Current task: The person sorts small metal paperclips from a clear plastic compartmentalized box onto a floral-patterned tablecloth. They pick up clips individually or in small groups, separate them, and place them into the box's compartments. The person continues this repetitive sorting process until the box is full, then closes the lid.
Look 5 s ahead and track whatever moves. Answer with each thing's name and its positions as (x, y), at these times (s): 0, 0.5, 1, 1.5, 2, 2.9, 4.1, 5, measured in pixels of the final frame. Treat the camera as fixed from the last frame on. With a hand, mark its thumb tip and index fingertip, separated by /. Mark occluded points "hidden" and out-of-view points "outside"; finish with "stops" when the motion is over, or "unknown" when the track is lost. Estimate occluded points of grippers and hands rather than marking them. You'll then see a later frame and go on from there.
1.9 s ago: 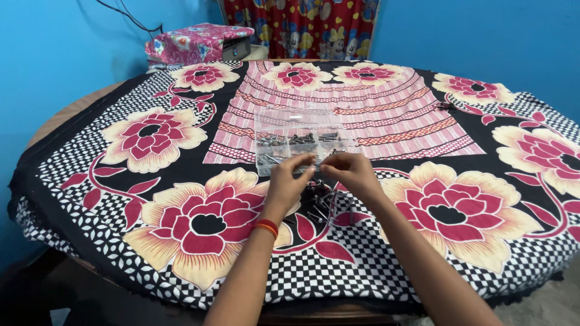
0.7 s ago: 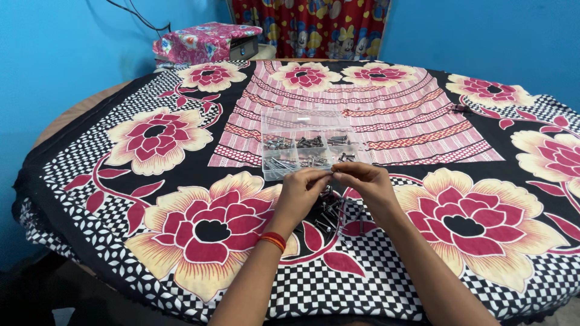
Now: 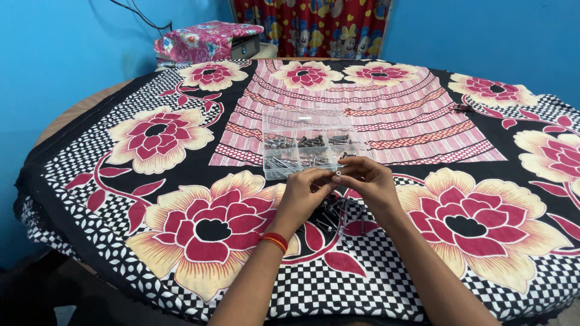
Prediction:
small silver bolt: (334, 174) (331, 168) (330, 170) (325, 147) hidden hidden hidden hidden
left hand: (334, 184)/(335, 174) (325, 172)/(327, 171) (322, 171)/(320, 168) (287, 152)/(275, 136) (297, 158)/(276, 139) (290, 172)/(275, 148) (335, 199)/(336, 187) (335, 198)/(333, 192)
right hand: (339, 179)/(339, 163) (346, 168)/(339, 167) (338, 175)/(335, 168) (327, 148)/(327, 144) (345, 150)/(346, 144) (368, 232)/(358, 225) (343, 193)/(344, 185) (348, 194)/(346, 183)

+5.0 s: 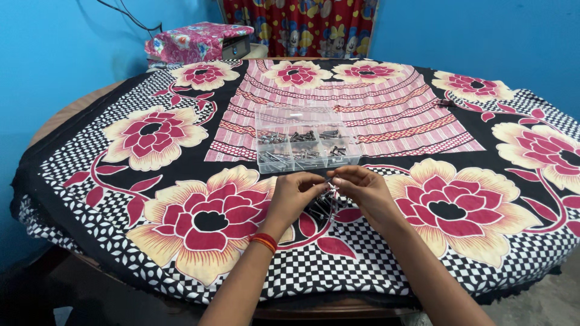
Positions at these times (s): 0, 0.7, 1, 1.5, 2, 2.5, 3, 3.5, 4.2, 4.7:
small silver bolt: (331, 184) (324, 178) (314, 154) (291, 154) (339, 140) (342, 135) hidden hidden hidden hidden
long silver bolt: hidden hidden hidden hidden hidden hidden hidden (340, 190) (325, 174) (321, 173)
left hand: (326, 186)/(325, 181) (320, 176)/(321, 177) (304, 150)/(303, 151) (282, 148)/(274, 138) (284, 150)/(271, 135) (286, 153)/(270, 136) (284, 162)/(270, 141) (283, 162)/(270, 141) (318, 179)/(322, 165) (319, 174)/(317, 168)
right hand: (338, 182)/(336, 173) (334, 181)/(332, 178) (323, 160)/(322, 154) (291, 156)/(293, 150) (340, 140)/(344, 136) (342, 135)/(347, 132) (348, 184)/(346, 178) (341, 194)/(346, 188) (334, 169)/(329, 162) (327, 174)/(322, 172)

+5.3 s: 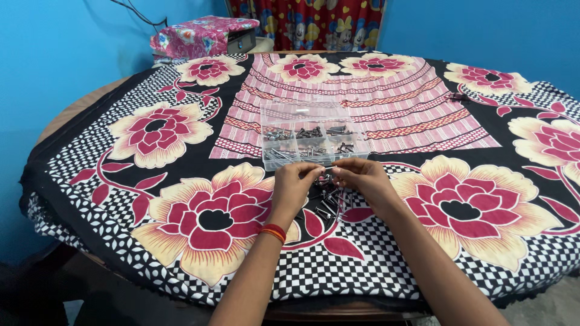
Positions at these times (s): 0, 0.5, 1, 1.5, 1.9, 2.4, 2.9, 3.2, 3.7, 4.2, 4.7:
long silver bolt: (328, 168) (330, 169) (332, 168) (321, 167) (292, 149) hidden hidden hidden hidden hidden hidden
small black screw: hidden hidden hidden hidden hidden hidden (295, 209) (308, 178) (339, 150) (351, 146) (349, 152)
left hand: (321, 170)/(320, 168) (331, 179)/(331, 171) (329, 173)/(329, 167) (316, 163)/(314, 167) (275, 144)/(266, 137) (281, 161)/(270, 147) (280, 162)/(269, 151) (280, 156)/(270, 146) (279, 156)/(268, 146) (279, 152)/(269, 139) (293, 160)/(273, 141)
right hand: (337, 171)/(333, 167) (336, 172)/(337, 162) (339, 167)/(337, 160) (329, 172)/(328, 170) (295, 148)/(299, 143) (295, 197)/(290, 191) (299, 216)/(296, 209) (315, 188)/(308, 175) (349, 157)/(340, 152) (354, 147)/(358, 145) (355, 155)/(352, 149)

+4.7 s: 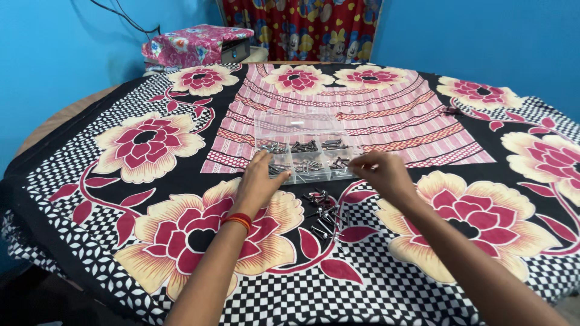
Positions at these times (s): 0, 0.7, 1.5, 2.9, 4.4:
small metal screw: hidden (342, 210) (318, 193) hidden hidden
left hand: (289, 174)/(269, 154) (283, 178)/(265, 152) (315, 193)/(315, 191) (279, 171)/(271, 158) (337, 218)/(334, 211)
right hand: (353, 170)/(351, 163) (353, 217)/(346, 210) (326, 197)/(325, 192) (313, 232)/(303, 223) (354, 223)/(348, 215)

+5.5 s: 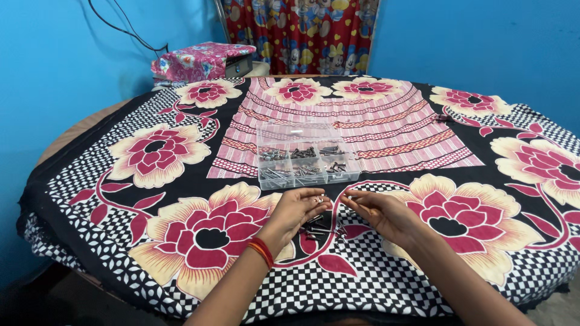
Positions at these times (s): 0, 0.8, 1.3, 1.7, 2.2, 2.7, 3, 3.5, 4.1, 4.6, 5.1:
short metal screw: (322, 199) (336, 158) hidden hidden hidden hidden hidden hidden hidden hidden hidden
short metal screw: (348, 197) (347, 161) hidden hidden hidden hidden hidden hidden hidden hidden hidden
small silver bolt: hidden hidden hidden hidden (343, 187) (326, 183) (322, 187) (322, 186) (324, 187) (324, 183) (314, 168)
left hand: (316, 197)/(323, 194) (335, 161)/(335, 156) (306, 163)/(302, 155) (282, 177)/(268, 160) (285, 171)/(276, 158) (323, 184)/(324, 172) (319, 184)/(318, 178) (318, 185)/(317, 182) (326, 190)/(325, 186) (320, 184)/(319, 183) (308, 164)/(305, 165)
right hand: (361, 195)/(346, 193) (349, 162)/(349, 158) (356, 183)/(354, 178) (354, 209)/(354, 205) (342, 191)/(340, 188) (337, 181)/(331, 177) (333, 185)/(329, 182) (331, 187)/(327, 182) (328, 192)/(328, 179) (332, 182)/(328, 180) (316, 173)/(319, 170)

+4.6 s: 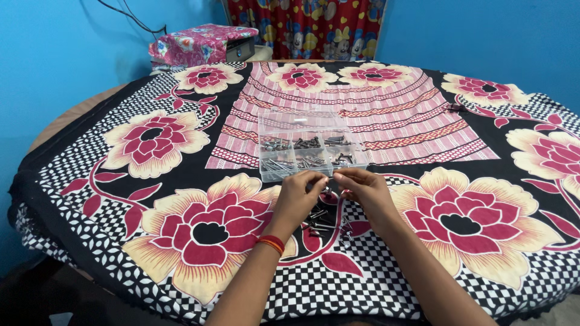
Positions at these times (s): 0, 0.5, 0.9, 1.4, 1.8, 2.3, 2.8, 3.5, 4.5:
small silver bolt: (330, 178) (319, 162) (319, 160) hidden hidden hidden hidden hidden hidden
small silver bolt: hidden hidden hidden hidden hidden hidden (331, 242) (332, 201) (328, 183)
left hand: (325, 180)/(325, 178) (313, 157)/(309, 158) (295, 164)/(284, 149) (296, 174)/(281, 152) (295, 177)/(278, 151) (295, 179)/(278, 153) (295, 181)/(279, 155) (307, 176)/(302, 162) (324, 183)/(327, 178)
right hand: (339, 178)/(335, 175) (322, 167)/(324, 164) (321, 163)/(322, 158) (350, 240)/(343, 206) (330, 216)/(325, 192) (355, 210)/(352, 203) (338, 246)/(331, 242) (335, 203)/(333, 201) (334, 189)/(333, 182)

